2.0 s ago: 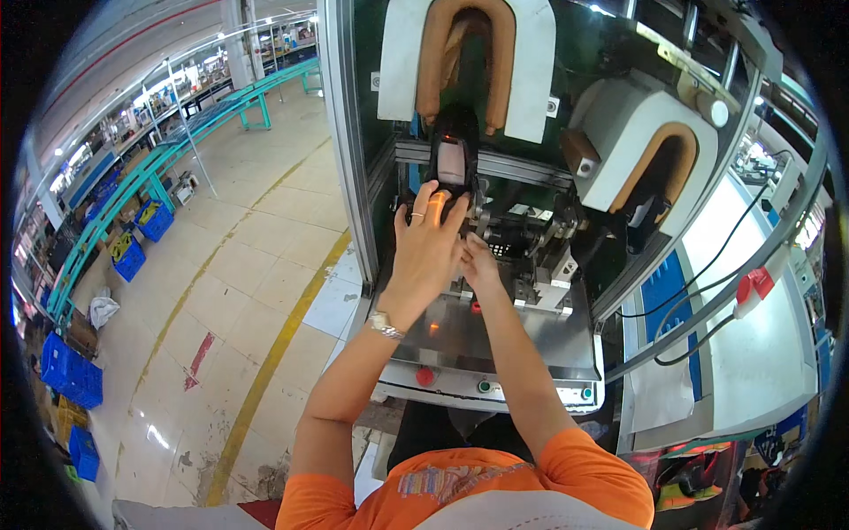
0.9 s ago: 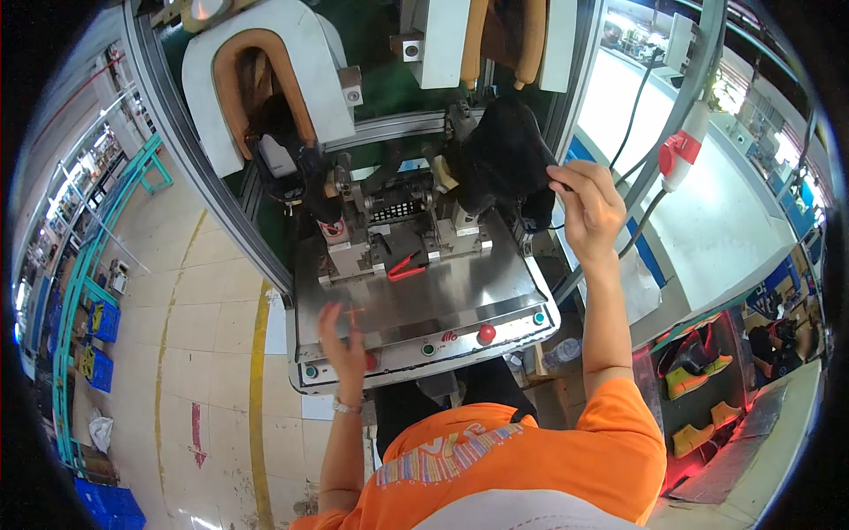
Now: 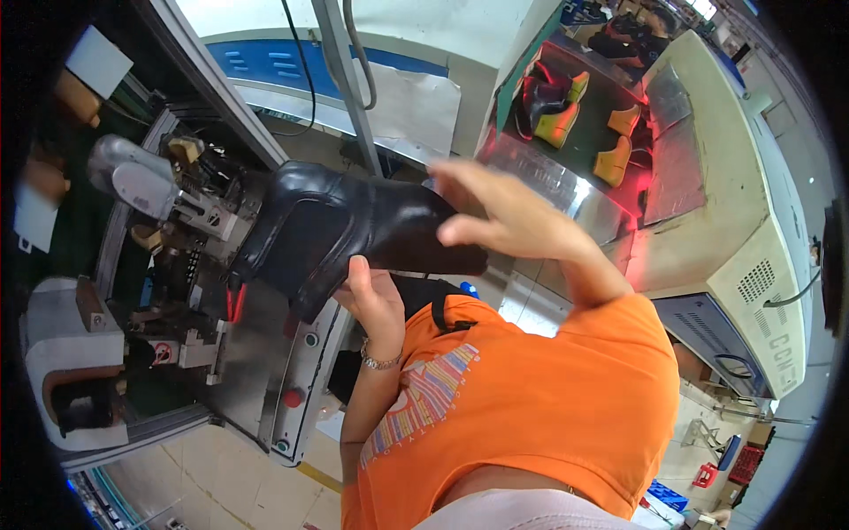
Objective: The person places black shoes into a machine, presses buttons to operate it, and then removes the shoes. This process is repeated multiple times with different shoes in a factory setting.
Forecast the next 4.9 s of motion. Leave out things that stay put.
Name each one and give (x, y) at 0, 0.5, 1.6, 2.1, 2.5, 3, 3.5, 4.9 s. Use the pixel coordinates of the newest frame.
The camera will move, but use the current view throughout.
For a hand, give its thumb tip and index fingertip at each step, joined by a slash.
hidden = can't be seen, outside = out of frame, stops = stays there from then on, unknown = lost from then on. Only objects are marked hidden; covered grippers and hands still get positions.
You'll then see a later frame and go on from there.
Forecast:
black ankle boot upper: (345, 232) (553, 182) hidden hidden hidden hidden hidden hidden
left hand: (349, 258)/(336, 231) (394, 269)/(400, 262) (339, 293)/(315, 283) (342, 292)/(327, 286) (344, 293)/(330, 285) (345, 290)/(330, 283) (347, 284)/(331, 273) (351, 281)/(333, 271)
right hand: (445, 239)/(439, 173) (574, 159)/(569, 154) (353, 184)/(354, 181) (359, 187)/(360, 188) (360, 186)/(363, 189) (357, 185)/(359, 187) (364, 169)/(365, 166) (366, 167)/(371, 166)

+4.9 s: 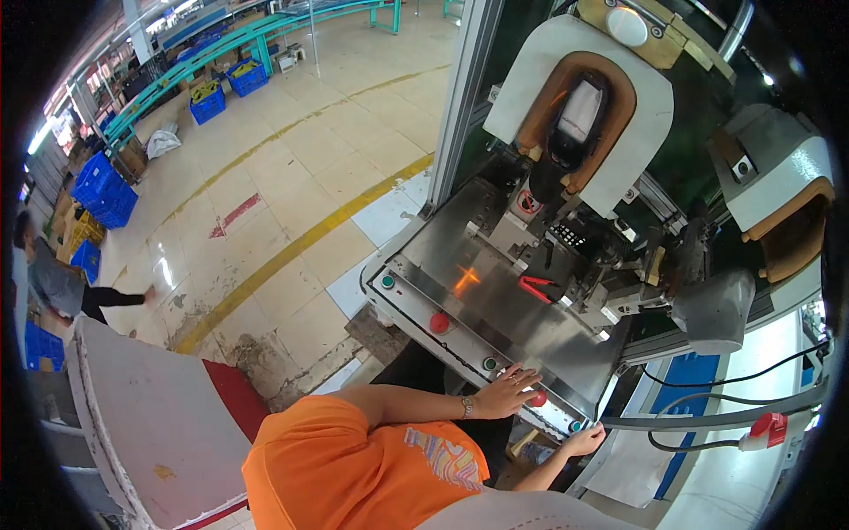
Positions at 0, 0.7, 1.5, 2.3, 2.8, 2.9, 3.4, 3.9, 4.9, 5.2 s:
black ankle boot upper: (573, 126) (573, 126) (573, 126) (573, 126) (573, 126) (573, 126) (598, 124) (600, 238) outside outside
left hand: (523, 405)/(537, 392) (525, 409)/(544, 394) (529, 406)/(538, 394) (519, 403)/(536, 392) (512, 331)/(523, 321) (495, 253)/(502, 244) (580, 88)/(593, 67) (681, 141)/(685, 116) (669, 451)/(682, 447) (605, 414)/(605, 411)
right hand: (602, 425)/(600, 426) (604, 426)/(602, 426) (608, 423)/(606, 422) (599, 424)/(596, 424) (597, 424)/(593, 424) (597, 422)/(592, 423) (598, 422)/(593, 421) (566, 391)/(602, 368) outside (553, 505)/(554, 509)

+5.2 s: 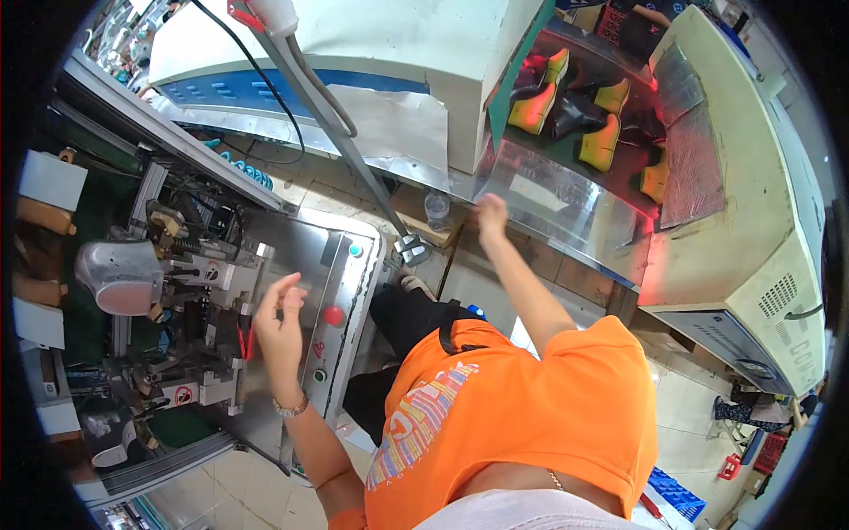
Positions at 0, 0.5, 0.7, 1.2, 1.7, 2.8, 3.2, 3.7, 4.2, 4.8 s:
left hand: (292, 288)/(296, 277) (342, 303)/(335, 296) (327, 315)/(323, 311) (282, 382)/(273, 384) (283, 373)/(269, 363) (311, 334)/(293, 325) (312, 332)/(293, 326) (320, 324)/(305, 316) (316, 332)/(314, 319) (312, 335)/(317, 325)
right hand: (481, 197)/(486, 192) (352, 222)/(354, 214) (354, 220)/(356, 213) (360, 211)/(361, 211) (360, 210)/(361, 210) (317, 328)/(310, 323) (320, 327)/(312, 324) (324, 316)/(317, 315) (319, 326)/(296, 325) (320, 321)/(301, 314)

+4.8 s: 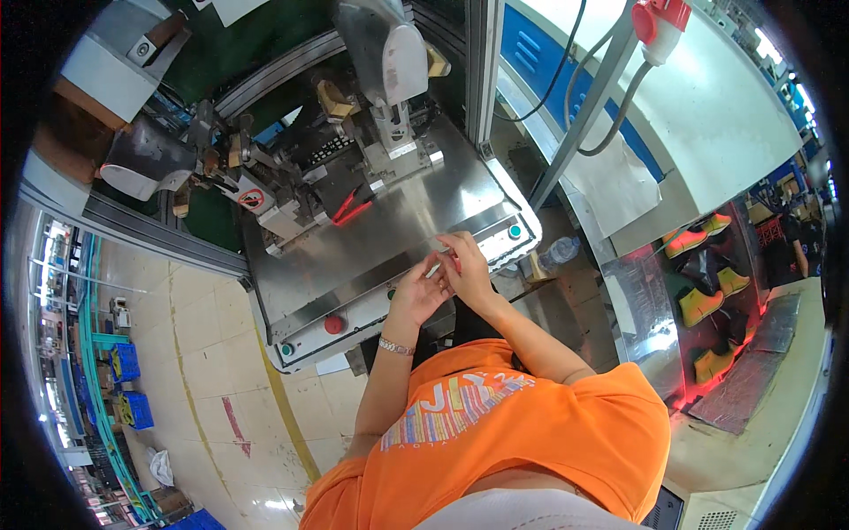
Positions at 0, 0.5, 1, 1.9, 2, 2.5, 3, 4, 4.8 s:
black ankle boot upper: hidden hidden hidden (730, 335) (730, 335) (730, 335) (708, 349) (438, 252) (403, 48)
left hand: (425, 259)/(437, 256) (422, 261)/(433, 261) (416, 264)/(429, 260) (456, 283)/(459, 271) (442, 289)/(447, 279) (418, 302)/(424, 299) (531, 308)/(539, 303) (443, 290)/(425, 250) (311, 26)/(322, 21)
right hand: (447, 256)/(442, 237) (441, 258)/(438, 244) (434, 262)/(435, 251) (608, 317)/(617, 305) (648, 344)/(655, 338) (700, 333)/(696, 332) (739, 341)/(732, 327) (480, 214)/(461, 202) outside

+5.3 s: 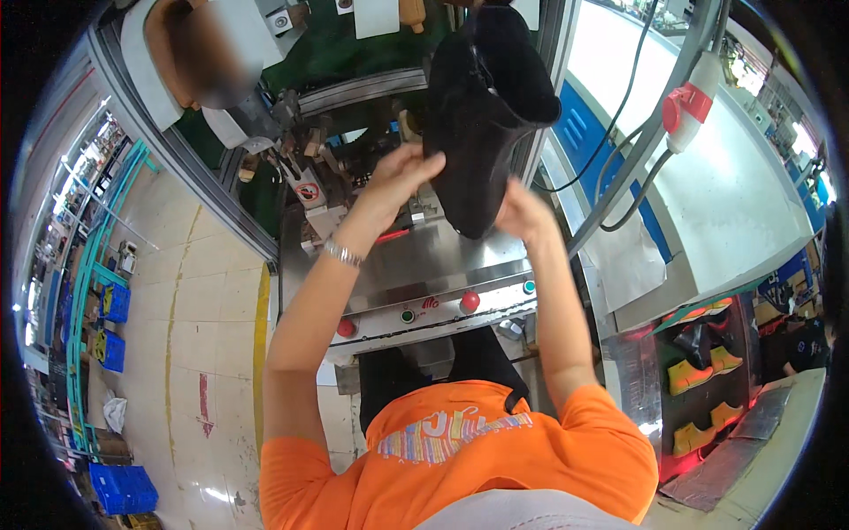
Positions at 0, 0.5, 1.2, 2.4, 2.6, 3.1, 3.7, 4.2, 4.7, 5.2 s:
black ankle boot upper: (484, 119) (464, 98) (464, 99) (449, 73) stops
left hand: (437, 158)/(435, 159) (498, 233)/(506, 179) (474, 232)/(492, 182) (412, 321)/(411, 305) (411, 321)/(411, 310) (409, 323)/(410, 316) stops
right hand: (505, 171)/(472, 161) (479, 178)/(463, 174) (473, 176)/(459, 175) (536, 285)/(551, 275) (545, 278)/(551, 275) stops

